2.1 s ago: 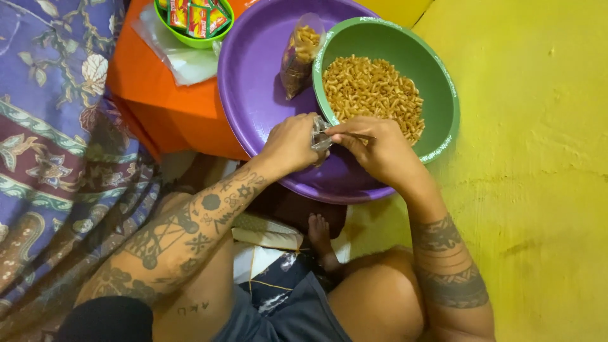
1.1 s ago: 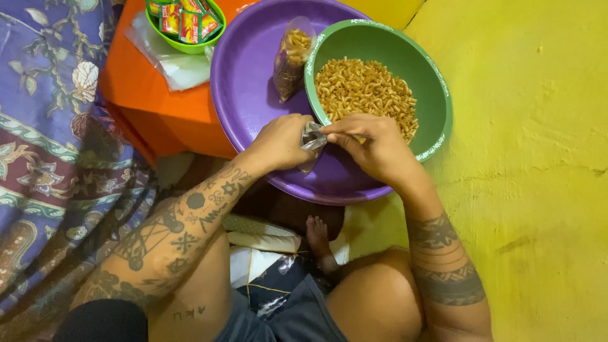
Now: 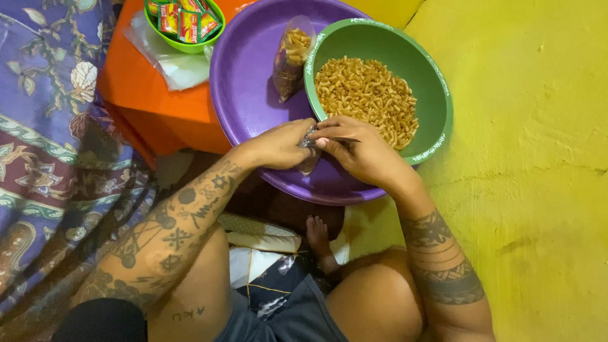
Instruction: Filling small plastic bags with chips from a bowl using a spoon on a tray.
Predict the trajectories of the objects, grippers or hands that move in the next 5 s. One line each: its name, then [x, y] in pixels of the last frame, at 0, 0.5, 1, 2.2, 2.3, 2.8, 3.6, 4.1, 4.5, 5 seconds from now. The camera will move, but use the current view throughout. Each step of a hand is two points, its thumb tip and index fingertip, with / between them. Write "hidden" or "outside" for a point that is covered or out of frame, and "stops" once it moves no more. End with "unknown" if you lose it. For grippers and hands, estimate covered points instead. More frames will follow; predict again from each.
metal spoon: [330, 139] [330, 139] [335, 136] [383, 111] [390, 105] [397, 102] [390, 97] [340, 125] [328, 135] [325, 142]
left hand: [305, 153]/[308, 142] [300, 150]/[313, 125] [301, 178]/[309, 143] [309, 174]/[315, 144] [310, 171]/[314, 142] [307, 163]/[313, 137] [324, 164]/[317, 146] [318, 171]/[317, 145] [314, 165]/[314, 144] [313, 165]/[315, 146]
right hand: [320, 141]/[310, 135] [325, 141]/[314, 137] [327, 139]/[320, 137] [372, 110]/[369, 117] [381, 102]/[378, 114] [400, 99]/[386, 102] [394, 89]/[378, 97] [330, 131]/[326, 130] [323, 138]/[315, 137] [321, 147]/[309, 141]

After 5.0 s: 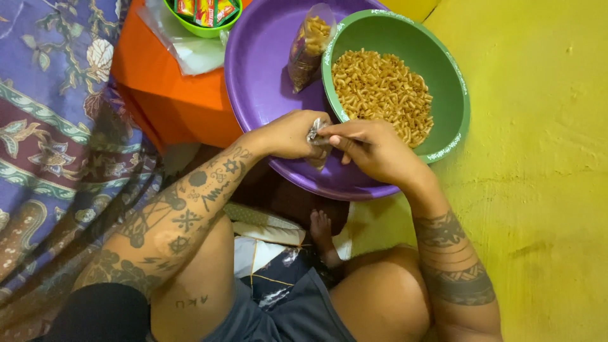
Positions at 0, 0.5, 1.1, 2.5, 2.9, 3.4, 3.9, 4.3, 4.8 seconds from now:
small clear plastic bag of chips: [318, 142] [320, 142] [319, 131] [321, 137] [324, 138] [326, 139] [323, 137] [326, 139] [331, 136]
metal spoon: [339, 136] [342, 132] [353, 131] [366, 108] [358, 112] [365, 107] [366, 110] [366, 106] [379, 101]
left hand: [323, 159]/[326, 140] [322, 161]/[324, 138] [326, 153]/[324, 133] [319, 170]/[323, 144] [317, 168]/[324, 142] [318, 167]/[326, 141] [327, 162]/[327, 136] [329, 170]/[334, 140] [329, 171]/[336, 142]
right hand: [335, 141]/[322, 134] [344, 132]/[328, 132] [327, 140]/[329, 126] [335, 142]/[335, 132] [334, 144]/[330, 127] [344, 135]/[336, 130] [339, 142]/[333, 131] [341, 137]/[338, 122] [343, 133]/[341, 106]

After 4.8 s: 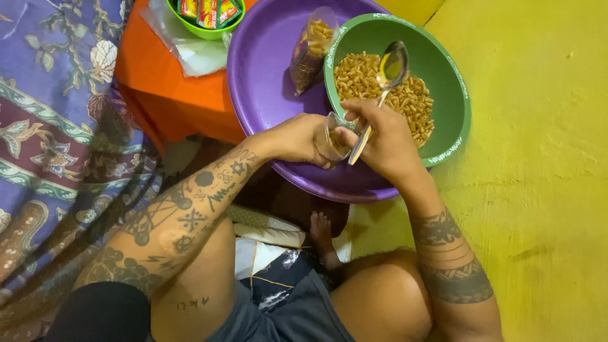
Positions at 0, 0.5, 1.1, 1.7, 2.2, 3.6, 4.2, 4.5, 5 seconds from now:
metal spoon: [379, 104] [393, 102] [414, 97] [406, 105] [419, 100] [359, 123] [351, 124] [349, 128] [357, 123]
left hand: [330, 172]/[336, 144] [329, 171]/[336, 145] [328, 169]/[336, 140] [331, 169]/[336, 142] [337, 169]/[335, 152] [338, 163]/[322, 154] [328, 131]/[325, 118] [324, 116]/[324, 112] [313, 169]/[321, 133]
right hand: [343, 135]/[342, 108] [385, 97]/[362, 85] [404, 80]/[394, 86] [397, 96]/[388, 113] [418, 90]/[402, 101] [347, 123]/[343, 124] [342, 127]/[339, 127] [342, 134]/[335, 131] [347, 129]/[343, 122]

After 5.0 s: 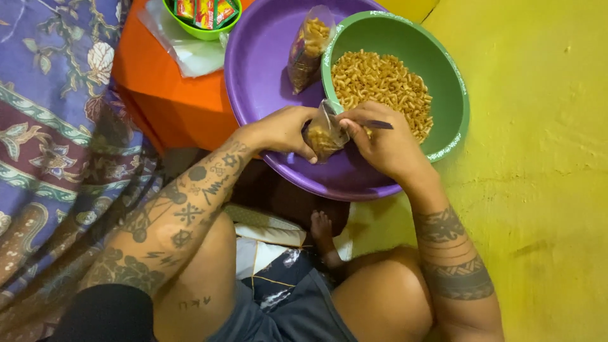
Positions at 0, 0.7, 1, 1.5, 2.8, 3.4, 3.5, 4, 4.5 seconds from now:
small clear plastic bag of chips: [324, 133] [328, 131] [329, 132] [330, 132] [327, 133] [322, 128] [329, 126] [312, 105] [290, 74]
metal spoon: [354, 121] [349, 125] [352, 126] [349, 127] [353, 124] [345, 126] [359, 108] [430, 108] [408, 101]
left hand: [312, 167]/[319, 131] [326, 163]/[327, 139] [332, 168]/[330, 143] [333, 164]/[331, 137] [323, 166]/[330, 131] [324, 159]/[329, 128] [325, 158]/[328, 127] [316, 140]/[315, 105] [303, 110]/[295, 83]
right hand: [345, 126]/[340, 119] [339, 130]/[336, 124] [343, 128]/[339, 123] [339, 130]/[336, 125] [339, 123]/[334, 121] [334, 129]/[327, 126] [352, 107]/[346, 104] [424, 100]/[423, 109] [393, 101]/[398, 118]

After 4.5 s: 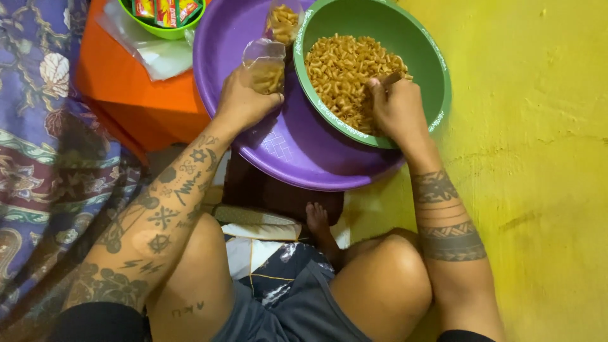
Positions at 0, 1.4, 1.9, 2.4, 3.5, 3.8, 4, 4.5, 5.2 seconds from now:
small clear plastic bag of chips: [264, 67] [303, 121] stops
metal spoon: [385, 84] [321, 116] [324, 115] [324, 111] [319, 122] [330, 110] [319, 124] [319, 125] [408, 81]
left hand: [281, 103]/[271, 76] [309, 153]/[311, 132] [308, 152]/[305, 126] [309, 153]/[308, 125] [303, 158]/[300, 126] [305, 151]/[299, 130] [304, 153]/[300, 120] [304, 152]/[299, 117] [301, 156]/[306, 115]
right hand: [370, 85]/[377, 101] [314, 119]/[309, 114] [320, 115]/[309, 111] [318, 113]/[307, 106] [310, 124]/[302, 122] [317, 113]/[310, 106] [311, 128]/[304, 127] [310, 127]/[302, 123] [405, 78]/[404, 77]

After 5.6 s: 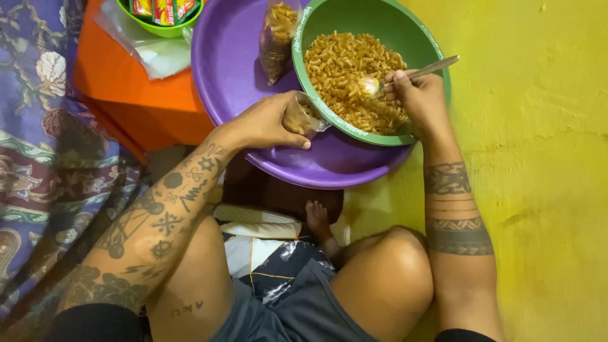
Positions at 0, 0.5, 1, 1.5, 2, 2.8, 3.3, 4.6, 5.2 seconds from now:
small clear plastic bag of chips: [303, 116] [304, 119] [316, 116] [312, 124] [306, 129] [302, 134] [301, 137] [301, 129] [297, 119]
metal spoon: [408, 76] [403, 68] [389, 80] [389, 75] [373, 77] [330, 109] [331, 111] [318, 119] [321, 111]
left hand: [305, 148]/[307, 106] [309, 137]/[294, 86] [310, 129]/[313, 117] [310, 118]/[308, 118] [313, 128]/[311, 124] [310, 130]/[311, 126] [310, 131]/[309, 126] [296, 158]/[292, 127] [291, 154]/[293, 112]
right hand: [400, 72]/[389, 78] [391, 64]/[379, 74] [386, 75]/[375, 84] [383, 71]/[372, 80] [367, 72]/[355, 81] [319, 116]/[314, 113] [324, 114]/[314, 112] [311, 120]/[304, 119] [313, 113]/[301, 106]

